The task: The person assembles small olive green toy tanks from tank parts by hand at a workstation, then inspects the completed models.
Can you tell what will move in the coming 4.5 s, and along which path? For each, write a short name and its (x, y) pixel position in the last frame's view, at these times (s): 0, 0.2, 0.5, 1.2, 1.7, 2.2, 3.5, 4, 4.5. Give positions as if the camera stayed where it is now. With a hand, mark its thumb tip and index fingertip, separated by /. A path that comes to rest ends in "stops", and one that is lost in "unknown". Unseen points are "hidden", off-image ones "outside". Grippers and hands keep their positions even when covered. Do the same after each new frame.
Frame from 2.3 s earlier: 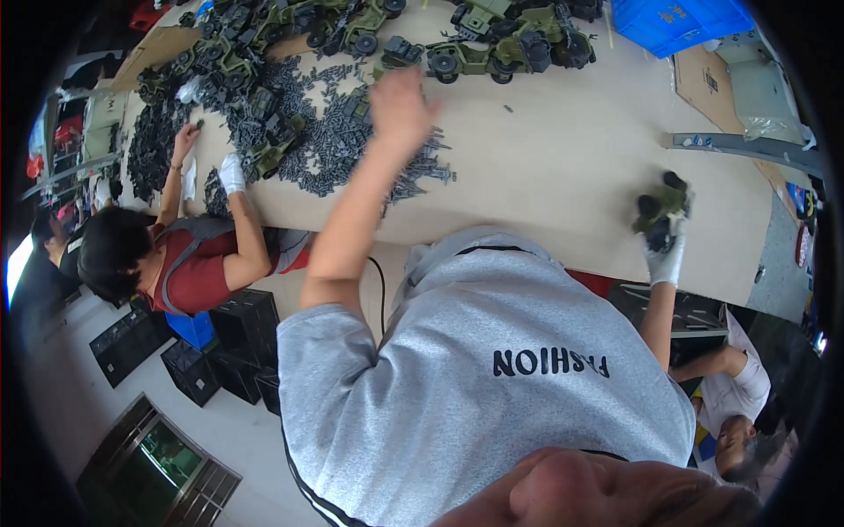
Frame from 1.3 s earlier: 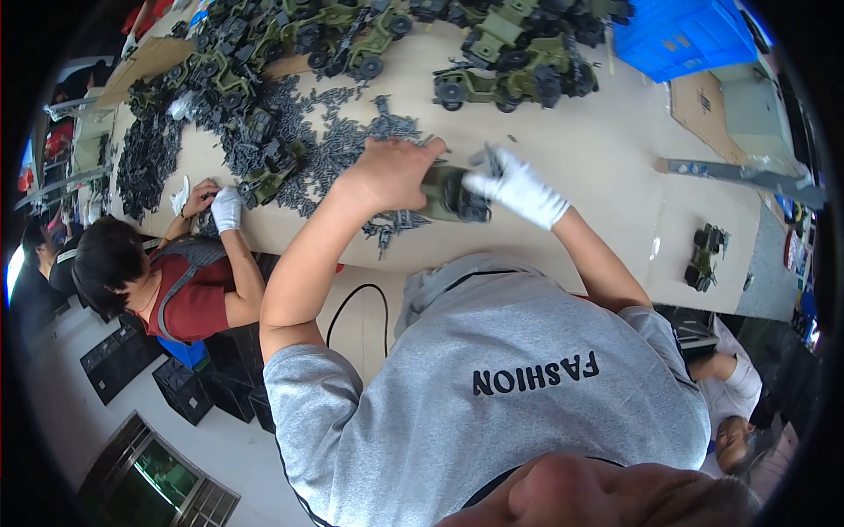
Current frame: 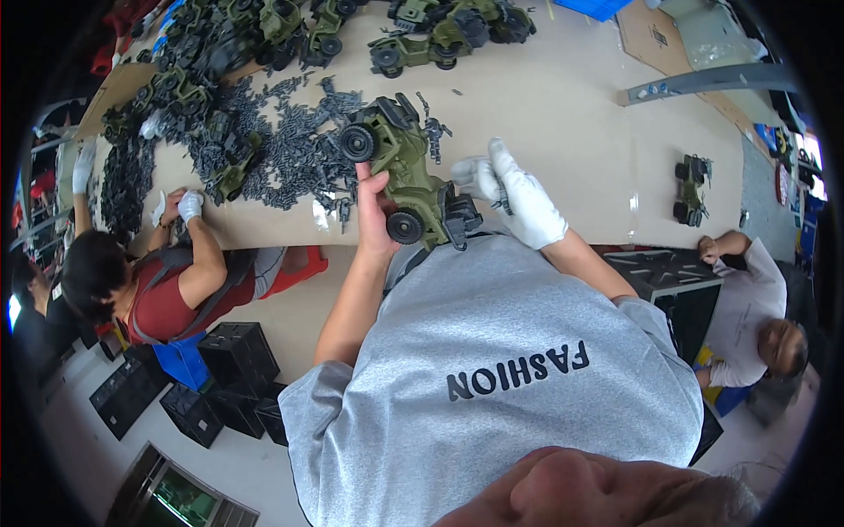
olive green toy vehicle: (409, 171) (419, 166) (421, 185) (473, 148) (667, 141) (635, 81) (635, 81) hidden hidden
olive green toy vehicle: (411, 53) (411, 53) (411, 53) (411, 53) (415, 49) (395, 55) (389, 110) (409, 144) (419, 141)
small gray toy gun: (500, 194) (495, 202) (486, 219) (507, 181) hidden hidden hidden hidden hidden
small gray toy gun: hidden hidden hidden hidden hidden (375, 122) (466, 110) (490, 169) (515, 190)
left hand: (378, 173)/(382, 144) (382, 170)/(388, 143) (384, 171)/(392, 146) (463, 158)/(438, 133) (402, 60)/(381, 23) (359, 60)/(374, 24) (378, 97)/(388, 91) (401, 131)/(418, 120) (427, 137)/(423, 115)
right hand: (503, 140)/(497, 192) (496, 150)/(489, 202) (502, 172)/(461, 176) (514, 158)/(486, 157) (660, 159)/(651, 156) (381, 124)/(382, 116) (458, 79)/(458, 108) (488, 123)/(462, 145) (528, 132)/(470, 143)

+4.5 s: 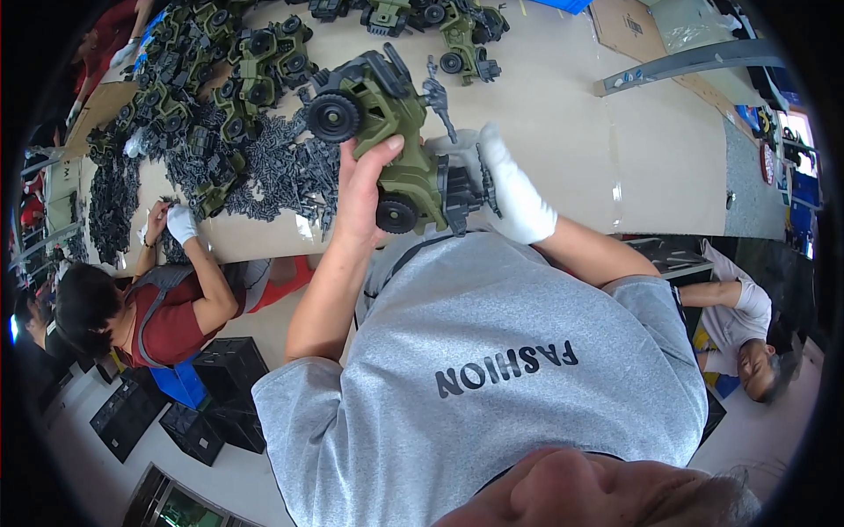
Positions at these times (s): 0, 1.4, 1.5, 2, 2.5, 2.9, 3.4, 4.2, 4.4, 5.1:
olive green toy vehicle: (393, 145) (688, 177) stops
olive green toy vehicle: (463, 47) (398, 68) (289, 116) (308, 156) (380, 180) (267, 278) (260, 269) (336, 194) (344, 197) (426, 147)
small gray toy gun: hidden hidden hidden (357, 134) (442, 153) hidden hidden hidden hidden hidden
small gray toy gun: hidden hidden hidden hidden hidden hidden (308, 111) (437, 202) (427, 219) (484, 173)
left hand: (395, 139)/(391, 117) (388, 74)/(391, 64) (285, 127)/(298, 108) (298, 161)/(320, 134) (358, 180)/(395, 150) (266, 289)/(269, 260) (259, 276)/(264, 254) (325, 209)/(337, 176) (338, 208)/(336, 176) (419, 150)/(411, 141)
right hand: (495, 125)/(440, 142) (410, 137)/(406, 124) (364, 126)/(360, 120) (368, 147)/(357, 131) (458, 156)/(448, 155) (283, 146)/(290, 148) (312, 111)/(310, 101) (419, 137)/(417, 194) (421, 167)/(403, 204) (478, 131)/(449, 152)

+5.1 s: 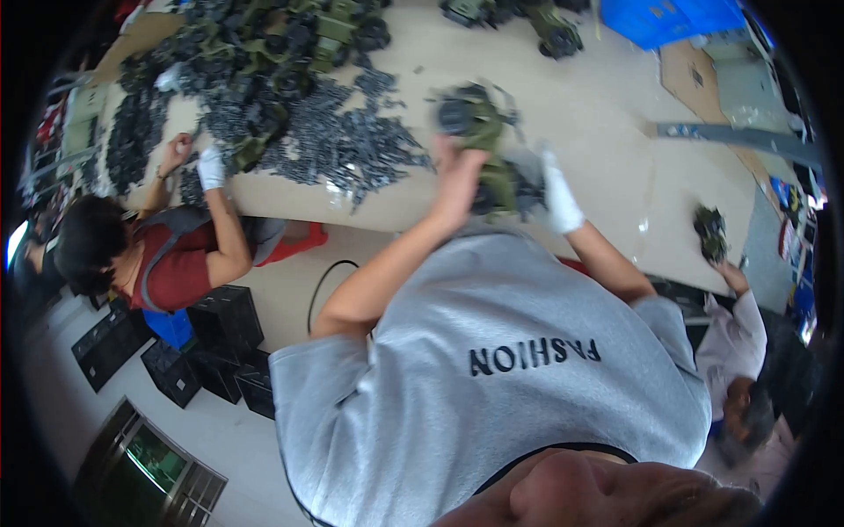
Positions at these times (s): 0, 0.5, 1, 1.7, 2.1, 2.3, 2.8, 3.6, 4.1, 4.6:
olive green toy vehicle: (485, 152) (620, 138) (563, 97) (563, 97) (563, 97) (563, 97) (560, 77) (692, 219) (704, 185) hidden
olive green toy vehicle: hidden (342, 3) (296, 17) (464, 155) (468, 176) (459, 171) (480, 129) (702, 164) stops
olive green toy vehicle: hidden outside outside outside outside outside outside outside outside (279, 132)
small gray toy gun: (534, 191) (565, 148) (589, 113) (589, 113) (589, 113) (589, 113) hidden hidden hidden hidden
small gray toy gun: hidden hidden hidden (559, 209) (533, 224) (531, 209) (518, 165) hidden hidden hidden
left hand: (480, 154)/(472, 141) (347, 36)/(316, 17) (284, 22)/(290, 12) (425, 151)/(434, 123) (436, 167)/(429, 132) (435, 164)/(423, 125) (461, 123)/(472, 118) (670, 142)/(678, 121) outside (288, 139)/(300, 122)
right hand: (538, 148)/(502, 159) (621, 157)/(612, 147) (392, 72)/(391, 61) (578, 159)/(536, 175) (545, 178)/(510, 182) (542, 148)/(490, 163) (545, 113)/(569, 87) (694, 241)/(709, 250) (432, 83)/(423, 77) (370, 81)/(373, 78)

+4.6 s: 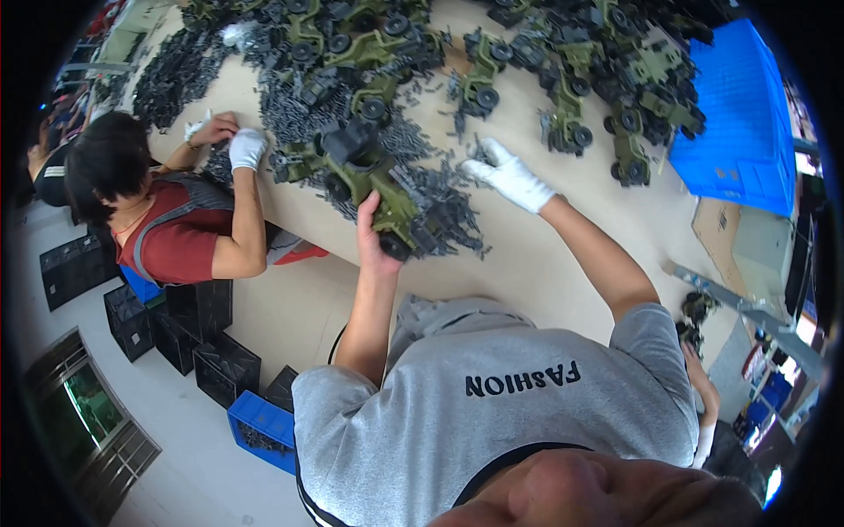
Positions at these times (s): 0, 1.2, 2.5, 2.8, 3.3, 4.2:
olive green toy vehicle: (371, 186) (529, 330) (591, 313) (692, 332) stops
small gray toy gun: (475, 155) (571, 341) (587, 323) hidden hidden hidden
left hand: (373, 193)/(388, 175) (492, 289)/(498, 257) (576, 286)/(571, 265) (541, 121)/(530, 113) (526, 128)/(530, 121) (425, 186)/(431, 177)
right hand: (469, 162)/(469, 156) (591, 306)/(552, 315) (602, 305)/(578, 291) (663, 349)/(657, 349) (587, 144)/(617, 124) (553, 129)/(596, 129)

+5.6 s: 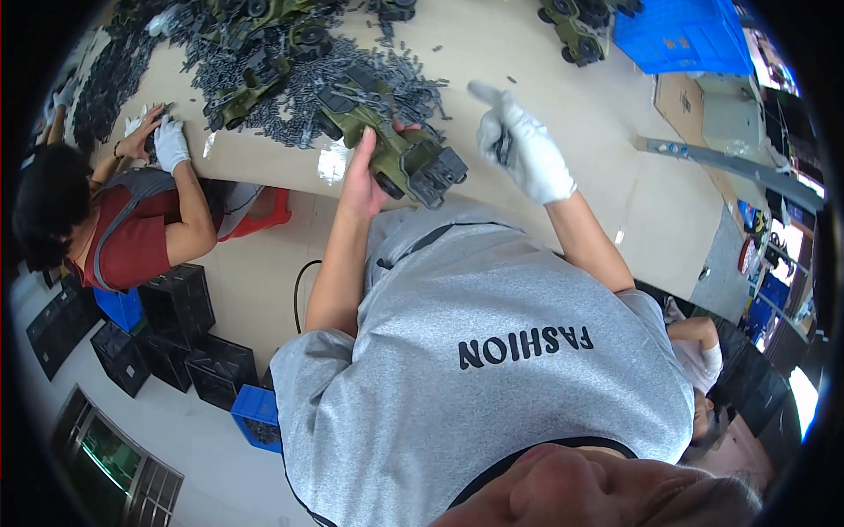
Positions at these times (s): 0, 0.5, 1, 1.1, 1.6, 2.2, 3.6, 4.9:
olive green toy vehicle: (390, 138) (417, 157) (423, 153) (425, 152) (445, 154) (456, 145) (479, 175) (451, 143)
small gray toy gun: (502, 145) (525, 207) (515, 213) (507, 220) (532, 205) (531, 191) hidden hidden
left hand: (368, 130)/(399, 121) (429, 146)/(436, 137) (444, 158)/(430, 134) (451, 154)/(434, 131) (484, 159)/(453, 129) (496, 144)/(470, 121) (475, 135)/(473, 151) (488, 148)/(498, 137)
right hand: (506, 98)/(475, 106) (534, 154)/(519, 193) (525, 159)/(514, 195) (522, 164)/(512, 196) (541, 151)/(486, 155) (547, 154)/(502, 150) (559, 87)/(550, 87) (571, 182)/(528, 179)

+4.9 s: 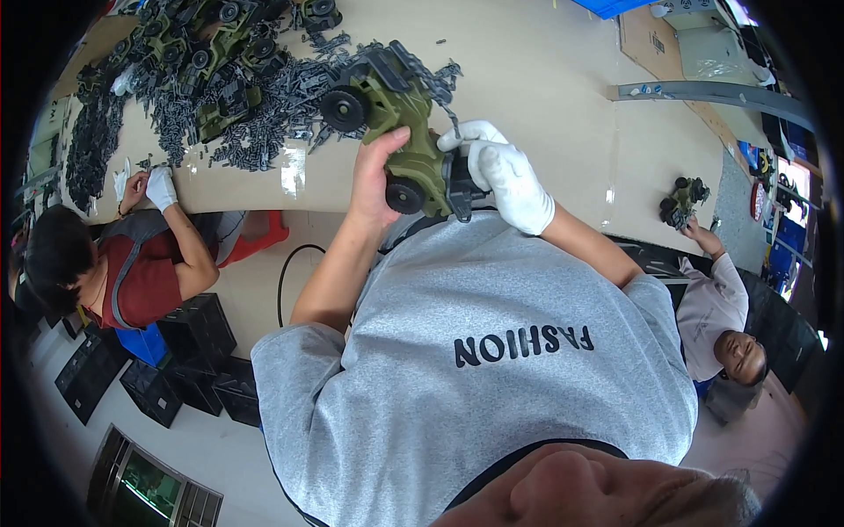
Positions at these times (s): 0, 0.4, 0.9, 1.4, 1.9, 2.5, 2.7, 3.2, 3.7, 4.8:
olive green toy vehicle: (400, 132) (420, 138) (591, 160) (670, 191) (670, 191) (670, 191) (670, 191) hidden hidden hidden
olive green toy vehicle: (316, 13) (316, 13) (316, 13) outside (348, 18) (380, 59) (373, 84) (400, 116) (430, 118) (643, 169)
small gray toy gun: (443, 69) (443, 69) (443, 69) (443, 69) (438, 20) (485, 94) (508, 140) (509, 178) (520, 177) hidden
left hand: (398, 129)/(414, 114) (422, 137)/(435, 121) (540, 110)/(532, 89) (336, 16)/outside (326, 41)/(342, 29) (366, 45)/(391, 38) (353, 68)/(388, 62) (411, 112)/(423, 97) (454, 129)/(450, 106) (230, 47)/(210, 33)
right hand: (488, 140)/(449, 150) (520, 114)/(459, 132) (623, 156)/(594, 149) (497, 95)/(499, 85) (423, 8)/(427, 11) (470, 93)/(456, 71) (527, 72)/(504, 122) (530, 112)/(492, 150) (540, 121)/(473, 127) (448, 76)/(449, 69)

